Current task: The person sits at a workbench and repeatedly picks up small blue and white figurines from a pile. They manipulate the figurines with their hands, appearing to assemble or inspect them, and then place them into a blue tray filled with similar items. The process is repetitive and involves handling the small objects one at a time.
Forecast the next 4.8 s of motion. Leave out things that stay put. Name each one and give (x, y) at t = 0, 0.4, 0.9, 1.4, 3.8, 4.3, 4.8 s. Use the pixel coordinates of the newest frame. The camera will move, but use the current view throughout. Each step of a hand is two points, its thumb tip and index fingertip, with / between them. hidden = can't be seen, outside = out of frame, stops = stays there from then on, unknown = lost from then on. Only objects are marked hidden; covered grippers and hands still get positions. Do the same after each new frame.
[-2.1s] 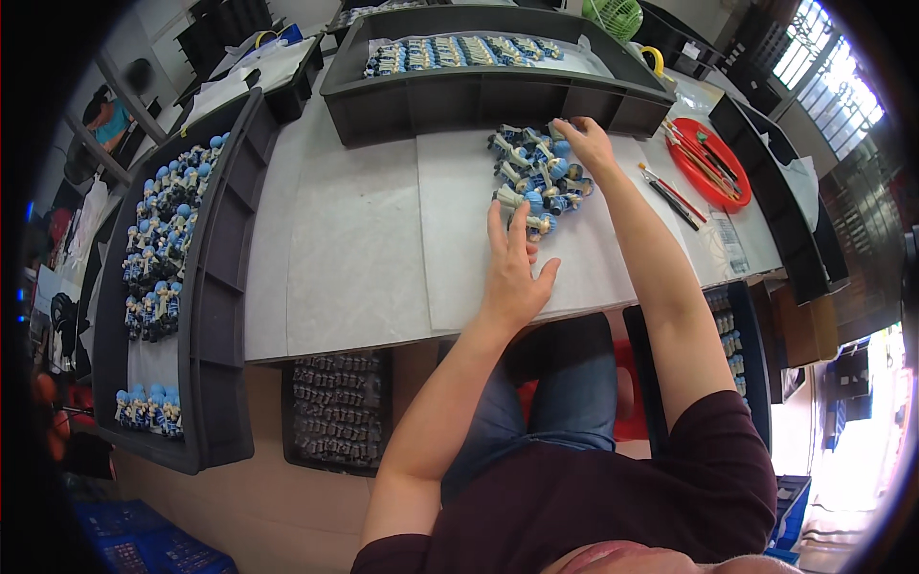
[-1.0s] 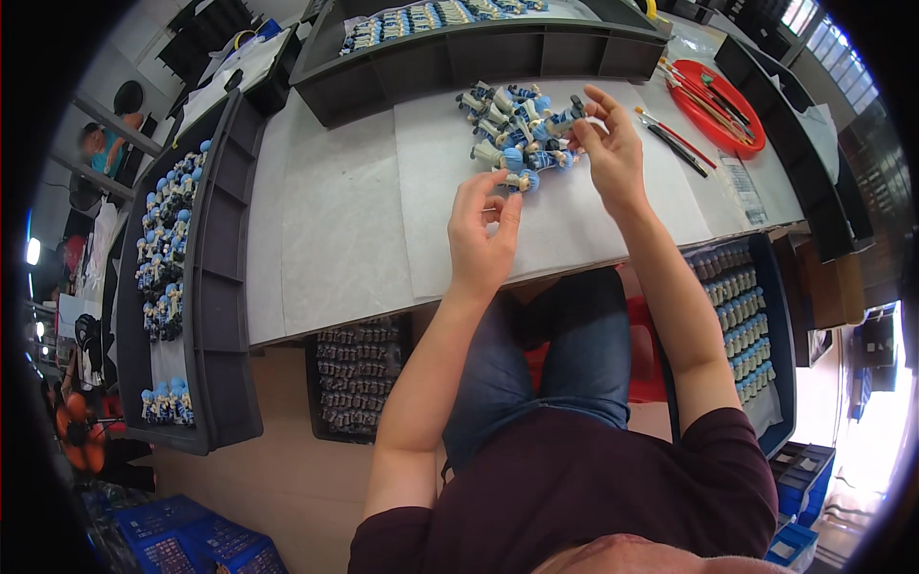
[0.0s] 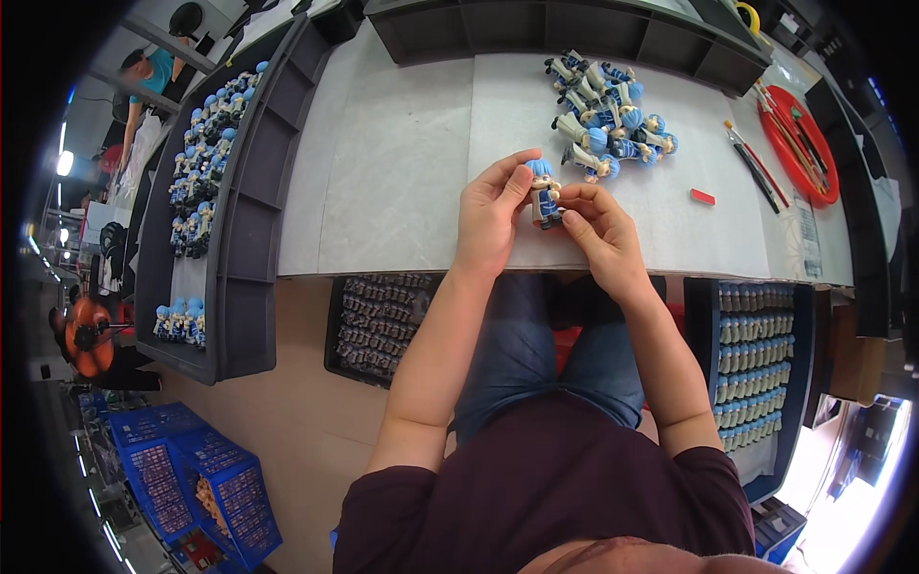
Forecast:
blue-haired figurine: (544, 194) (549, 190) (550, 192) (553, 194) (777, 297) (733, 465) hidden
left hand: (523, 164)/(537, 153) (528, 168)/(538, 155) (529, 171)/(539, 154) (523, 168)/(539, 153) (508, 178)/(518, 159) (496, 168)/(507, 153) (520, 191)/(524, 172)
right hand: (567, 212)/(558, 193) (555, 221)/(561, 189) (554, 225)/(563, 184) (548, 228)/(569, 183) (764, 315)/(784, 308) (728, 470)/(736, 469) (721, 467)/(723, 469)

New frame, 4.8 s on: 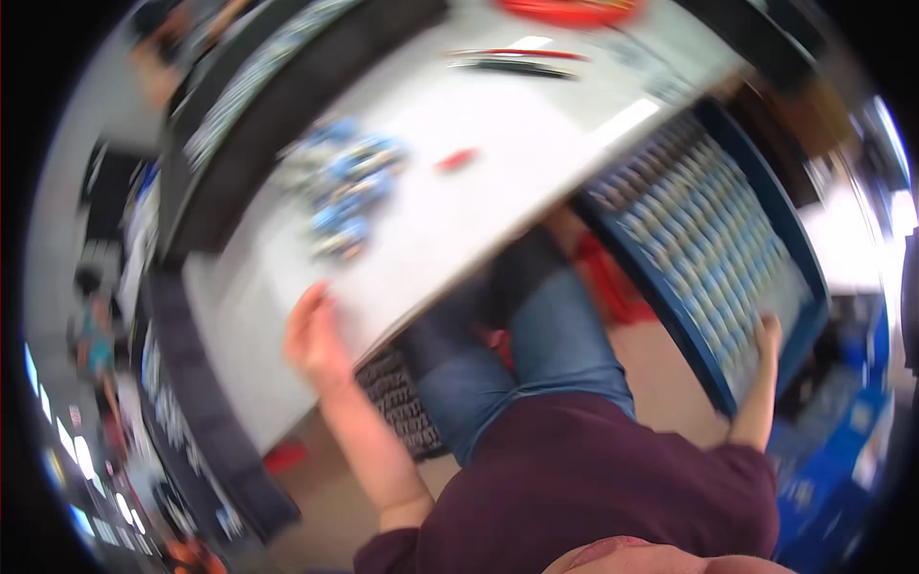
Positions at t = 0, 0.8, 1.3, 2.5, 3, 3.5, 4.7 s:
blue-haired figurine: (327, 237) (311, 229) (322, 281) (324, 294) (327, 296) stops
left hand: (323, 305)/(318, 286) (333, 289)/(324, 270) (293, 301)/(297, 273) (288, 301)/(296, 274) (292, 300)/(300, 275) (299, 294)/(312, 278) (323, 308)/(317, 273)
right hand: (757, 319)/(760, 319) (340, 268)/(305, 262) (329, 281)/(321, 261) (347, 316)/(342, 290) (348, 319)/(343, 290) (343, 330)/(343, 292) (336, 306)/(334, 289)

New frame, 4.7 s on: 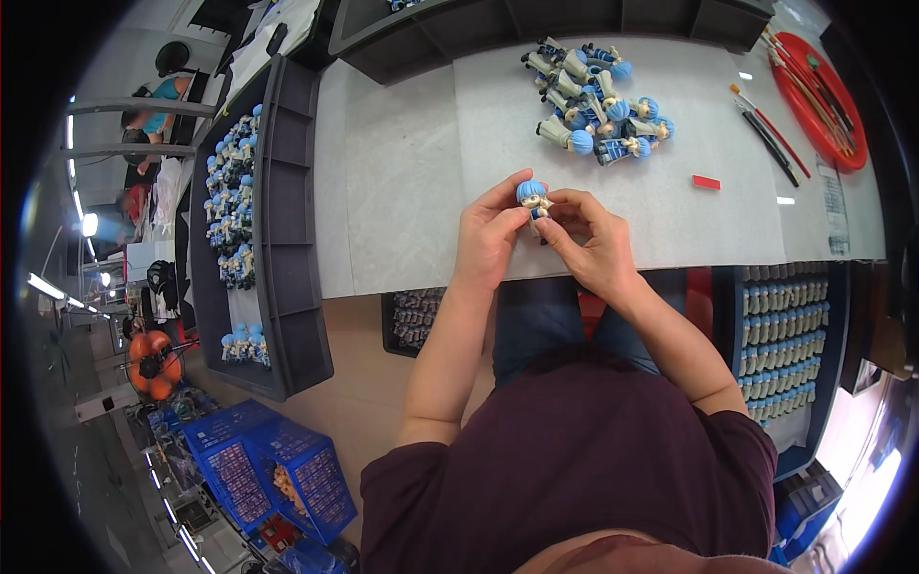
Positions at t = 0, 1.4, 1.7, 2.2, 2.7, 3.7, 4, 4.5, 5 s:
left hand: (523, 210)/(529, 173) (532, 208)/(532, 170) (525, 197)/(522, 164) (524, 202)/(525, 168) (525, 202)/(525, 169) (516, 193)/(521, 168) stops
right hand: (545, 220)/(549, 202) (547, 220)/(554, 198) (538, 238)/(548, 187) stops

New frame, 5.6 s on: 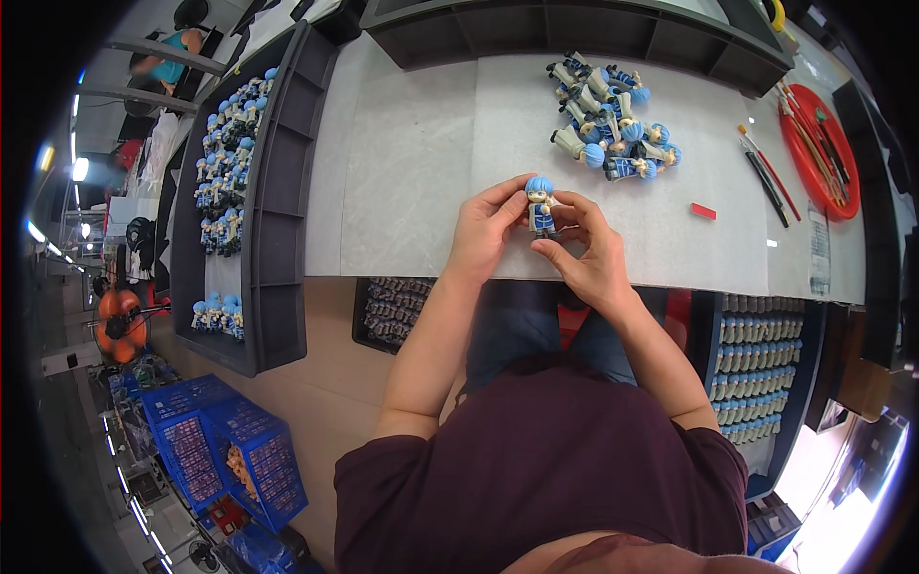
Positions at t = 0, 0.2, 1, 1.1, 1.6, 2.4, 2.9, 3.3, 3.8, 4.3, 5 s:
left hand: (522, 193)/(535, 177) (521, 194)/(534, 176) (514, 192)/(527, 175) (511, 193)/(525, 174) (510, 194)/(522, 170) (515, 197)/(520, 170) (503, 187)/(523, 170) (503, 191)/(522, 175) (511, 193)/(523, 179) (512, 194)/(524, 179) (507, 184)/(533, 179)
right hand: (537, 243)/(558, 193) (537, 242)/(558, 192) (552, 241)/(559, 191) (552, 241)/(560, 190) (556, 240)/(559, 192) (546, 239)/(556, 201) (542, 238)/(556, 207) (543, 232)/(552, 208) (553, 225)/(548, 214) (551, 226)/(547, 213) (530, 253)/(541, 218)

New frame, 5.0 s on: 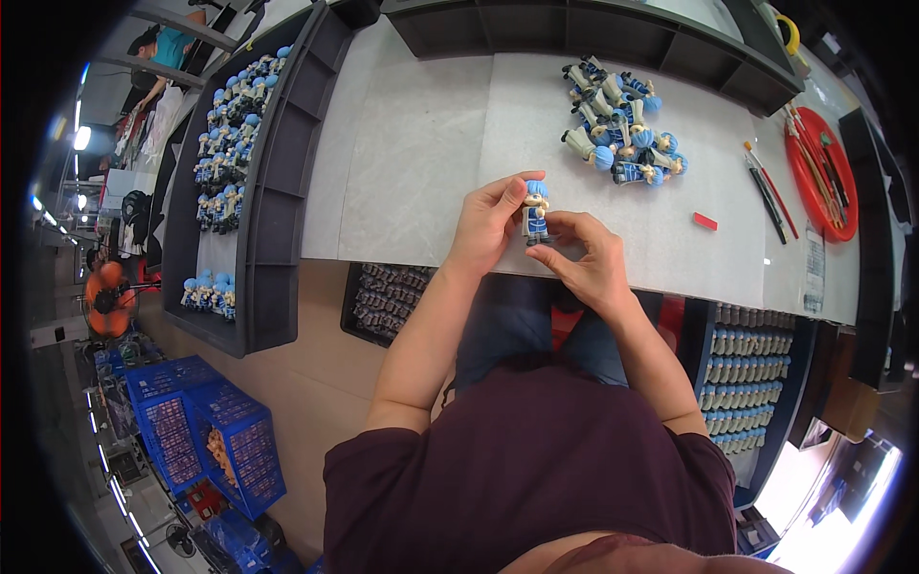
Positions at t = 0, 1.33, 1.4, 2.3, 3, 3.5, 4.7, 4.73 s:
blue-haired figurine: (536, 212) (535, 213) (536, 212) (181, 175) (209, 198) hidden hidden hidden
blue-haired figurine: (587, 148) (587, 148) (587, 148) (587, 148) (587, 148) (587, 148) (572, 171) (570, 175)
left hand: (517, 178)/(541, 176) (517, 180)/(543, 177) (517, 178)/(543, 176) (185, 164)/(178, 144) (209, 200)/(199, 197) (203, 184)/(200, 171) (557, 149)/(565, 140) (555, 153)/(565, 144)
right hand: (533, 249)/(547, 215) (536, 248)/(548, 217) (537, 248)/(548, 217) (558, 237)/(566, 210) (562, 238)/(569, 215) (556, 248)/(563, 224) (569, 214)/(594, 186) (569, 214)/(592, 186)

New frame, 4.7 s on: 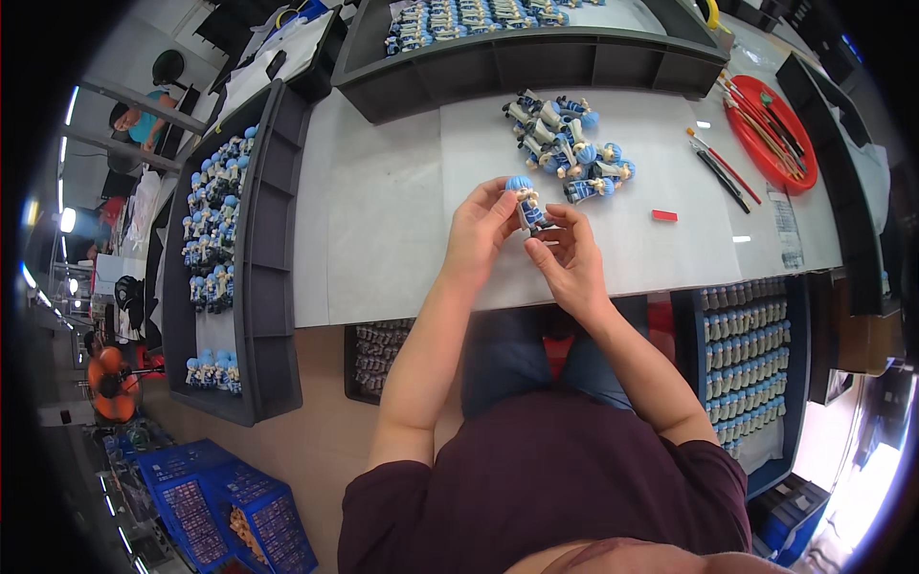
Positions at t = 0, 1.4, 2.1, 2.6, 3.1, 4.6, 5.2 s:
blue-haired figurine: (527, 205) (528, 215) (526, 213) (534, 216) (534, 217) (556, 241) (555, 246)
small red block: (663, 215) (663, 215) (663, 215) (663, 215) (663, 215) (662, 222) (570, 239)
left hand: (507, 188)/(515, 178) (504, 198)/(516, 187) (507, 204)/(512, 181) (510, 207)/(517, 185) (508, 209)/(515, 186) (556, 258)/(543, 231) (561, 267)/(545, 241)
right hand: (531, 242)/(548, 211) (527, 248)/(537, 221) (540, 239)/(557, 211) (537, 244)/(558, 210) (535, 247)/(558, 210) (672, 222)/(667, 208) (583, 234)/(586, 212)

